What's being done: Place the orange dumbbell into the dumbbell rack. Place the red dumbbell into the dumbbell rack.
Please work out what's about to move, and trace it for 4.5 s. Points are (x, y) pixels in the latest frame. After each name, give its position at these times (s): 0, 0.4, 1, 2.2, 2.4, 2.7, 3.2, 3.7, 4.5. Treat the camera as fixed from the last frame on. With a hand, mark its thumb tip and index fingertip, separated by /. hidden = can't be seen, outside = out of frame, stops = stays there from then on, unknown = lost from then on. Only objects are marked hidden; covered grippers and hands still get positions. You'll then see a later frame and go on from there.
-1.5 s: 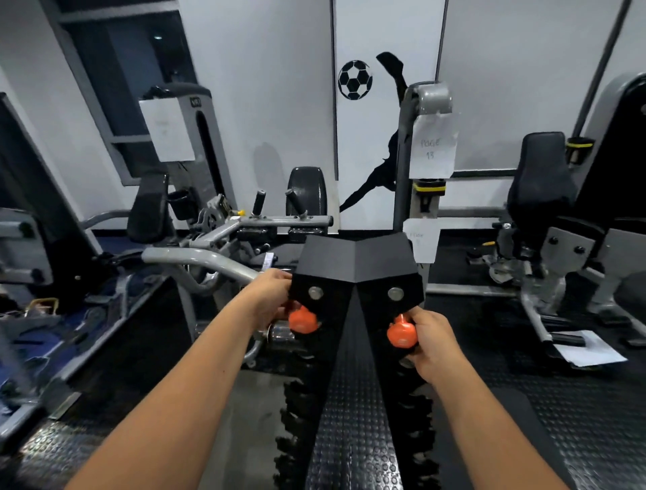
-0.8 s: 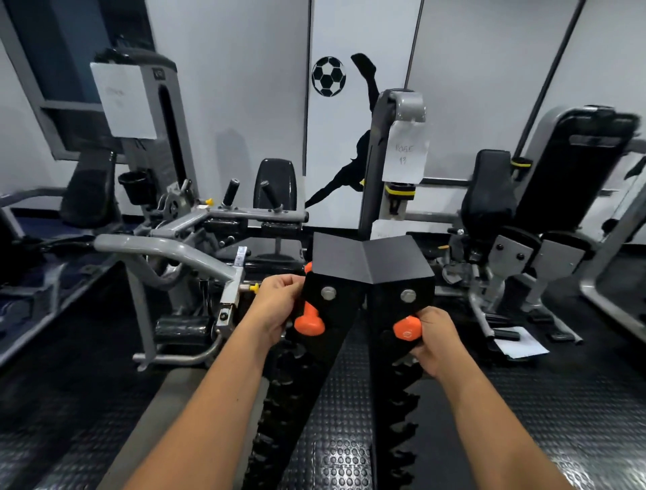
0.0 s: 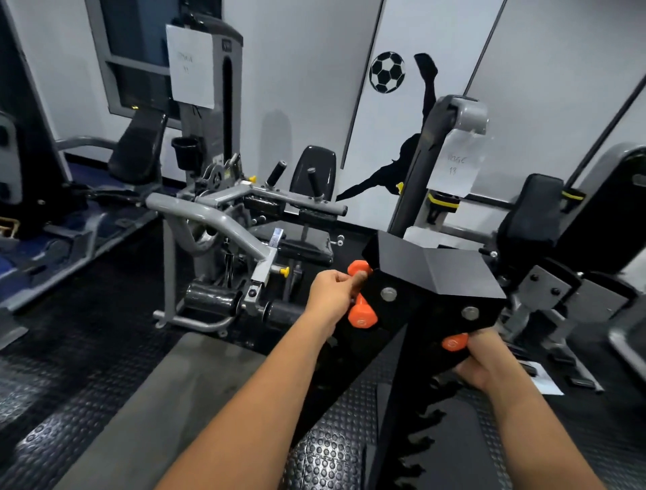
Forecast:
orange dumbbell: (360, 297) (359, 310) (359, 316) stops
left hand: (363, 271)/(354, 286) (365, 285)/(363, 281) (361, 285)/(373, 283) (357, 287)/(364, 286) (359, 287)/(366, 289) (357, 277)/(365, 286) (314, 317)/(324, 319) (297, 477)/(305, 469) outside
right hand: (452, 316)/(438, 310) (448, 321)/(433, 318) (448, 320)/(439, 320) (445, 318)/(433, 315) (447, 315)/(431, 316) (455, 312)/(439, 316) (487, 371)/(477, 369) outside outside

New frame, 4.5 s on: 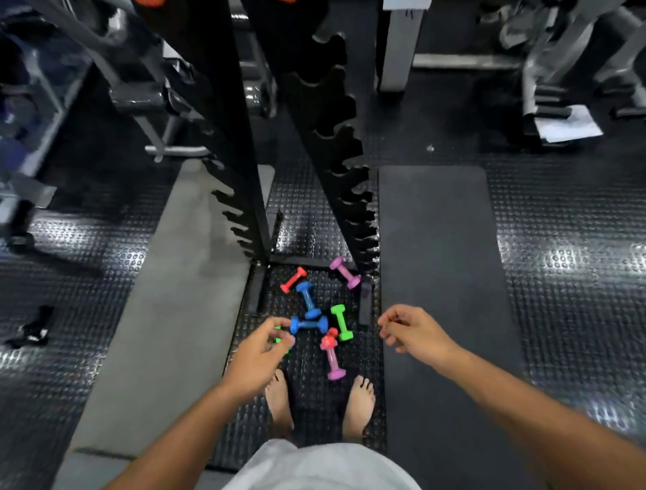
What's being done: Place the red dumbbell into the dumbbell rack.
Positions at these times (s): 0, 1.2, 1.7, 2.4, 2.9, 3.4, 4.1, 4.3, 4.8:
red dumbbell: (329, 338) (330, 335) (318, 335) (300, 408) outside outside (496, 135) (460, 86) (366, 25)
left hand: (295, 338)/(296, 328) (335, 343)/(334, 335) (324, 346)/(320, 337) (264, 448)/(266, 402) outside outside (519, 162)/(489, 139) (486, 107)/(458, 63) (407, 57)/(351, 39)
right hand: (387, 328)/(381, 330) (329, 353)/(330, 338) (317, 362)/(319, 341) (314, 404)/(308, 382) outside outside (522, 159)/(515, 115) (467, 57)/(454, 77) (379, 1)/outside

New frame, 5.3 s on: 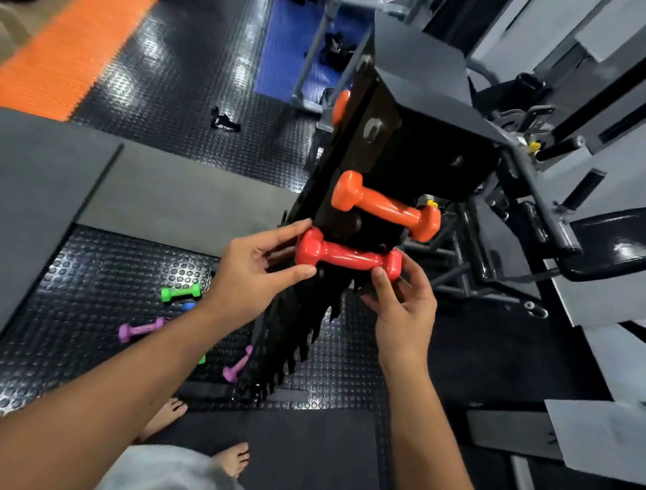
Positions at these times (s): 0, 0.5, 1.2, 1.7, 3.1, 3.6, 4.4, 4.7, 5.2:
red dumbbell: (349, 257) (345, 256) (316, 252) stops
red dumbbell: (240, 307) (240, 307) (240, 307) (240, 307) (240, 307) (240, 307) (236, 298) (219, 248) (211, 57)
left hand: (311, 274)/(305, 223) (311, 275)/(314, 229) (274, 280)/(288, 215) (103, 426)/(165, 377) (54, 177)/(72, 177) (171, 240)/(177, 236) (234, 291)/(232, 289) (218, 237)/(214, 231) (220, 21)/(214, 31)
right hand: (376, 270)/(391, 251) (377, 274)/(395, 256) (287, 451)/(307, 433) outside (66, 262)/(72, 255) (191, 284)/(194, 280) (243, 294)/(246, 299) (222, 250)/(228, 250) (188, 49)/(219, 64)

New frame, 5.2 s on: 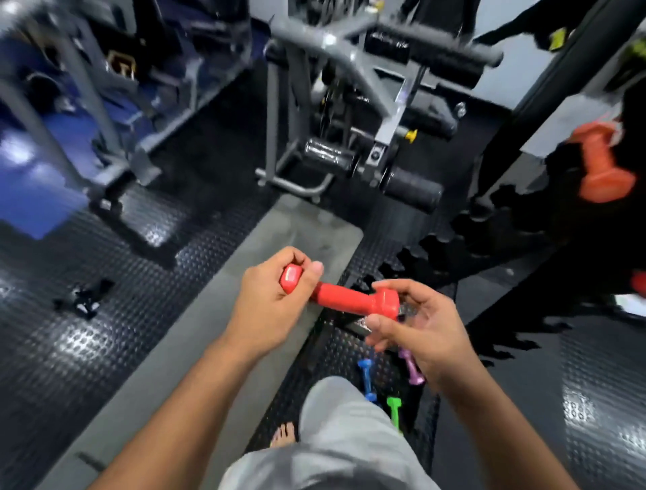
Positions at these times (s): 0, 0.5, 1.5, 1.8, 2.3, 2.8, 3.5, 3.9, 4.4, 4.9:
red dumbbell: (340, 297) (381, 220) (487, 137) (456, 134) (453, 138) (472, 139) (518, 150) (536, 177) (529, 195) (525, 206)
left hand: (318, 263)/(310, 278) (372, 208)/(365, 203) (470, 98)/(497, 118) (438, 104)/(489, 83) (462, 112)/(460, 138) (472, 141)/(457, 168) (542, 113)/(496, 139) (552, 140)/(519, 151) (548, 153)/(506, 175) (547, 165)/(509, 177)
right hand: (369, 327)/(373, 290) (390, 253)/(405, 222) (463, 169)/(499, 173) (428, 165)/(456, 174) (427, 130)/(458, 142) (470, 101)/(507, 116) (495, 162)/(545, 167) (504, 199)/(557, 214) (505, 215)/(549, 226) (501, 223)/(529, 239)

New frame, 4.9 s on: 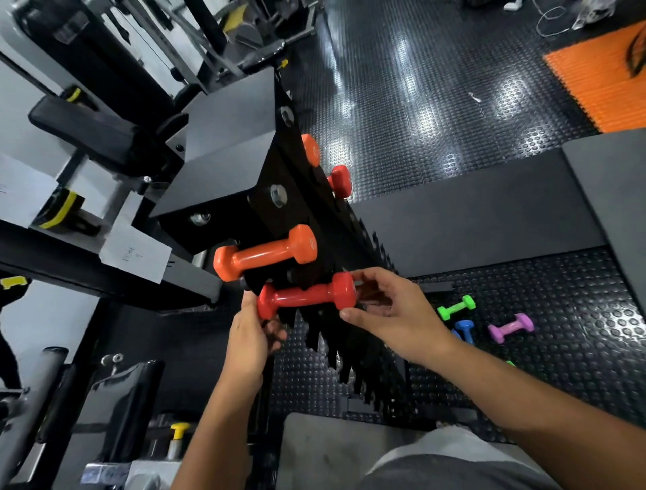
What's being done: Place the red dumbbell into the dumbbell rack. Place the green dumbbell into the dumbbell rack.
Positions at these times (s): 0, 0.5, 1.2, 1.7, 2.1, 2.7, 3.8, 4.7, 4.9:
left hand: (250, 287)/(273, 319) (246, 289)/(283, 308) (346, 417)/(372, 442) (480, 401)/(508, 411) (550, 378)/(573, 384) (500, 307)/(508, 307) (551, 305)/(552, 301) (491, 363)/(495, 375) (493, 366)/(496, 374)
right hand: (343, 316)/(347, 283) (337, 314)/(340, 282) (523, 442)/(521, 410) (642, 351)/(629, 341) outside (582, 255)/(574, 253) (494, 233)/(497, 235) (462, 301)/(450, 299) (458, 313)/(450, 309)

